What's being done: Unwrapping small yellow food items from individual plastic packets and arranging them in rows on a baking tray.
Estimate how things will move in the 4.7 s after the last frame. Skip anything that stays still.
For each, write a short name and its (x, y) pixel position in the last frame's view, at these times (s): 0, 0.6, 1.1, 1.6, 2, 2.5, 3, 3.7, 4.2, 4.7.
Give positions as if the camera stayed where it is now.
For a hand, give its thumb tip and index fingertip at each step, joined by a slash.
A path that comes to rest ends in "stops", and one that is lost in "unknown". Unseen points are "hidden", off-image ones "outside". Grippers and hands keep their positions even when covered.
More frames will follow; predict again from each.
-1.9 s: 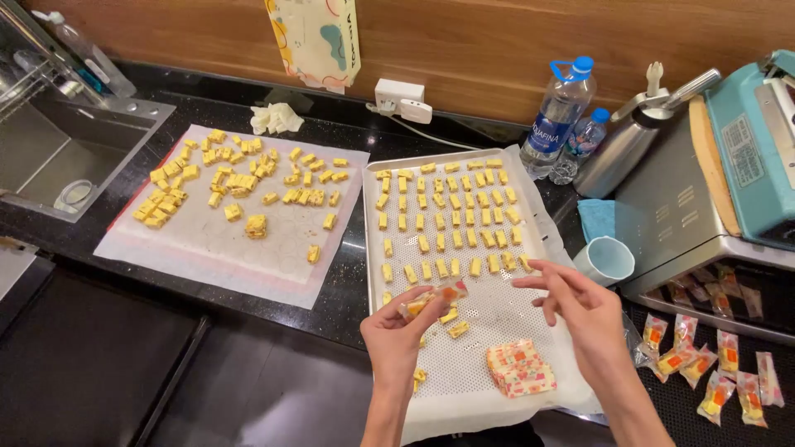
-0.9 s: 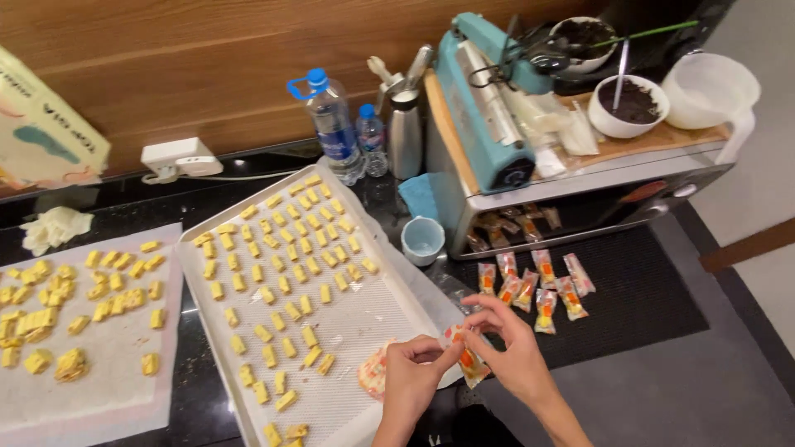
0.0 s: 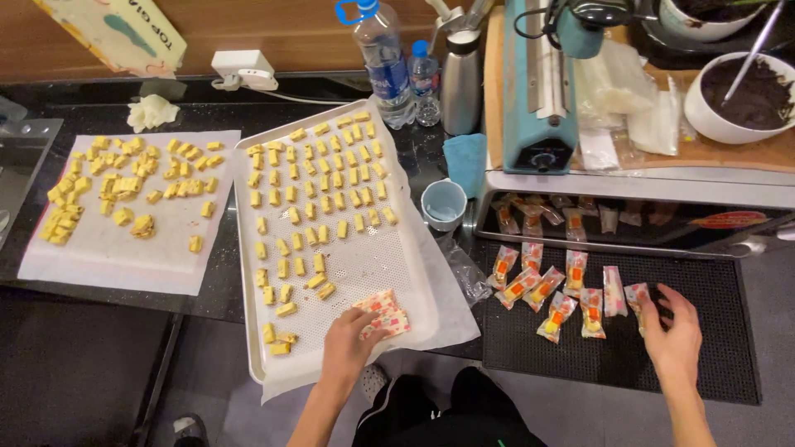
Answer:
filled printed candy packet: (640, 307) (619, 315) stops
printed plastic wrapper: hidden (379, 305) (321, 300) (300, 306) (284, 288) (266, 293) (287, 287) (198, 326) (180, 358) (184, 367)
left hand: (386, 332)/(379, 316) (362, 332)/(376, 312) (325, 297)/(299, 330) (306, 298)/(310, 308) (278, 279)/(283, 288) (269, 284)/(278, 290) (252, 306)/(222, 271) (203, 329)/(194, 321) (177, 363)/(179, 362) (179, 367)/(185, 365)
right hand: (644, 297)/(658, 286) (484, 299)/(493, 278) (354, 301)/(356, 282) (293, 278)/(285, 255) (317, 298)/(312, 284) (300, 305)/(302, 278) (300, 289)/(312, 246) (196, 345)/(164, 300) (186, 358)/(177, 325) (206, 347)/(212, 323)

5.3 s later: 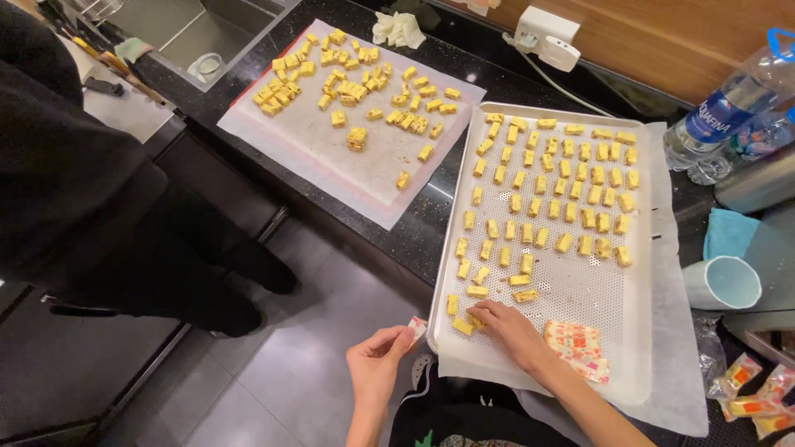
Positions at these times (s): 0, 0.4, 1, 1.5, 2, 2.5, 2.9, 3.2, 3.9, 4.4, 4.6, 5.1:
printed plastic wrapper: (415, 330) (469, 334) (574, 317) (624, 325) (629, 332) (631, 336) (639, 337) (639, 333) (643, 328) (635, 328) (634, 332) (633, 338)
yellow nougat piece: (476, 319) (510, 318) (619, 312) (640, 322) (635, 325) (644, 328) (658, 325) (671, 303) (641, 308) (654, 328) (649, 333) (638, 338)
left hand: (412, 331)/(413, 330) (463, 336)/(463, 336) (571, 321)/(570, 323) (618, 327)/(617, 329) (626, 331)/(627, 338) (628, 334)/(632, 338) (634, 334)/(639, 339) (635, 332)/(637, 334) (633, 325)/(637, 329) (628, 324)/(628, 335) (632, 329)/(633, 339) (633, 331)/(633, 345)
right hand: (481, 330)/(470, 308) (521, 319)/(504, 316) (645, 319)/(622, 311) (670, 327)/(653, 310) (660, 329)/(649, 309) (667, 334)/(663, 312) (688, 333)/(674, 307) (688, 317)/(661, 301) (662, 325)/(650, 303) (678, 345)/(679, 333) (674, 344)/(667, 330) (657, 347)/(652, 332)

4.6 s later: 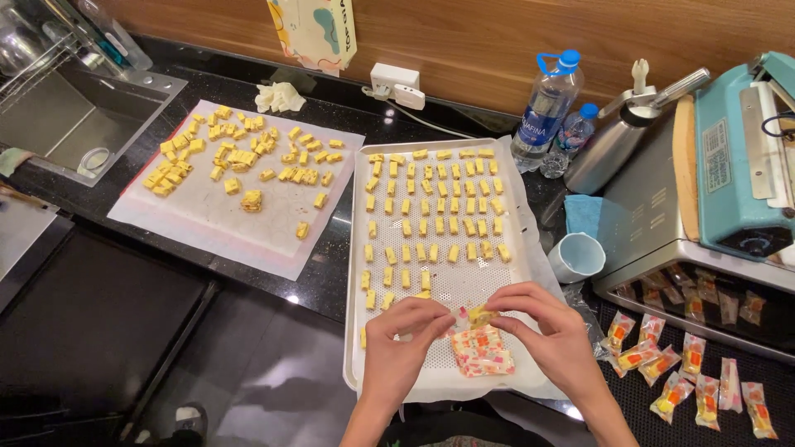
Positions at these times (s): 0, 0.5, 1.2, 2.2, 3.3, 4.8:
printed plastic wrapper: (458, 319) (458, 325) (449, 317) (442, 306) stops
yellow nougat piece: (479, 317) (472, 323) (465, 312) (456, 297) (451, 304) (446, 301)
left hand: (454, 317)/(455, 325) (454, 319)/(456, 330) (463, 324)/(456, 307) (460, 307)/(448, 289) stops
right hand: (493, 320)/(484, 310) (480, 327)/(474, 315) (475, 311)/(477, 283) (495, 294)/(480, 286) (502, 282)/(479, 277) (483, 275)/(470, 266)

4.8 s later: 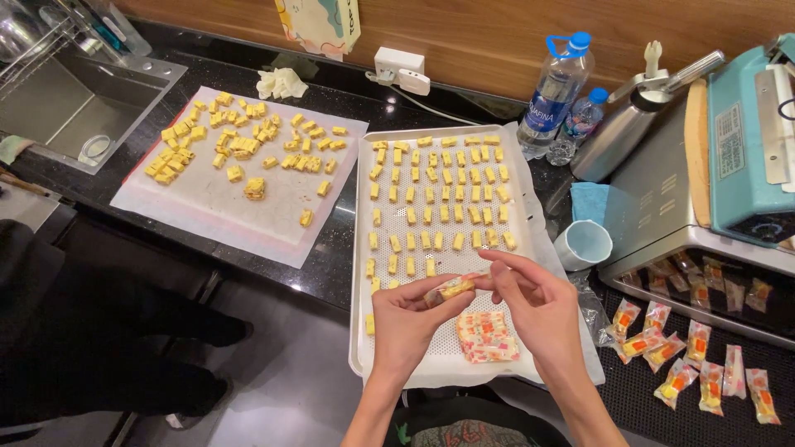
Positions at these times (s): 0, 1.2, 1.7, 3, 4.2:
printed plastic wrapper: (452, 289) (501, 298) (595, 340) (771, 401) hidden
yellow nougat piece: (456, 288) (502, 299) hidden (772, 412) hidden
printed plastic wrapper: hidden hidden hidden (494, 326) (446, 318)
left hand: (470, 296)/(462, 277) (521, 302)/(521, 292) (610, 337)/(610, 355) (497, 339)/(496, 343) (441, 300)/(435, 305)
right hand: (493, 262)/(479, 252) (516, 297)/(522, 260) (609, 323)/(593, 329) (649, 330)/(639, 327) (493, 300)/(478, 298)

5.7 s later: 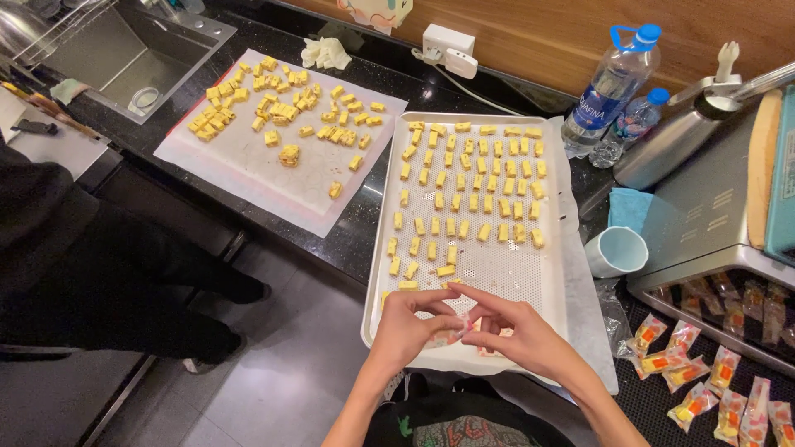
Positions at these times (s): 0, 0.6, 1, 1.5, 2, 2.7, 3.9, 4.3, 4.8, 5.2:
printed plastic wrapper: (457, 330) (466, 325) (444, 328) (408, 358) (376, 338) (339, 318) (493, 321) (499, 322) (506, 323) (500, 309)
yellow nougat piece: (398, 320) (398, 320) (398, 320) (398, 320) (398, 320) (401, 314) (510, 330) (512, 331) (518, 329) (517, 307)
left hand: (467, 322)/(464, 310) (464, 310)/(470, 310) (448, 317)/(452, 316) (402, 350)/(410, 352) (373, 331)/(375, 332) (332, 320)/(337, 318) (484, 316)/(488, 314) (489, 314)/(494, 317) (505, 316)/(503, 321) (498, 293)/(505, 289)
right hand: (461, 341)/(450, 284) (456, 342)/(447, 284) (458, 326)/(444, 281) (412, 378)/(391, 333) (381, 354)/(365, 304) (394, 323)/(397, 304) (517, 338)/(510, 302) (523, 341)/(517, 308) (526, 334)/(521, 297) (538, 302)/(531, 293)

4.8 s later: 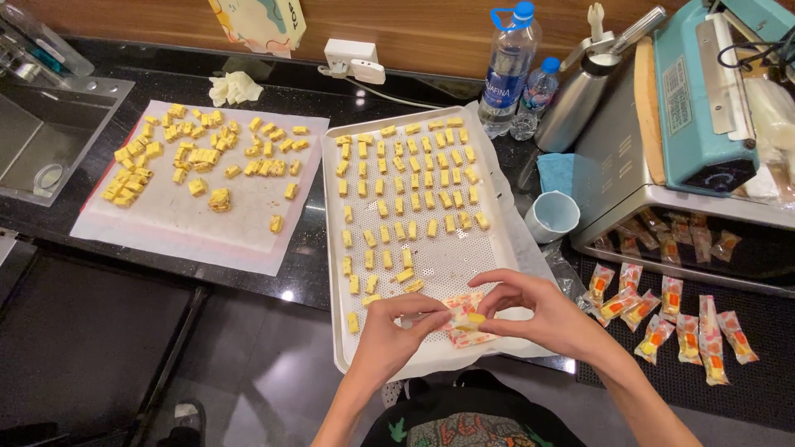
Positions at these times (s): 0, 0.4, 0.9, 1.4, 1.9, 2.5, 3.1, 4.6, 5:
printed plastic wrapper: (457, 320) (451, 307) (431, 313) (417, 306) (418, 300) (430, 293) (441, 289) (557, 334) (702, 331)
yellow nougat piece: (475, 320) (471, 298) (458, 303) (441, 292) (435, 287) (435, 291) (439, 291) (558, 345) (699, 343)
left hand: (453, 314)/(453, 319) (441, 294)/(451, 286) (448, 304)/(449, 300) (439, 297)/(431, 287) (442, 292)/(433, 279) (459, 287)/(454, 273) (456, 293)/(450, 273) (556, 323)/(550, 341) (492, 323)/(490, 306)
right hand: (477, 326)/(466, 290) (484, 290)/(477, 282) (471, 290)/(462, 283) (466, 278)/(460, 274) (472, 280)/(460, 272) (457, 275)/(460, 259) (461, 268)/(455, 258) (563, 313)/(567, 289) (718, 328)/(731, 310)

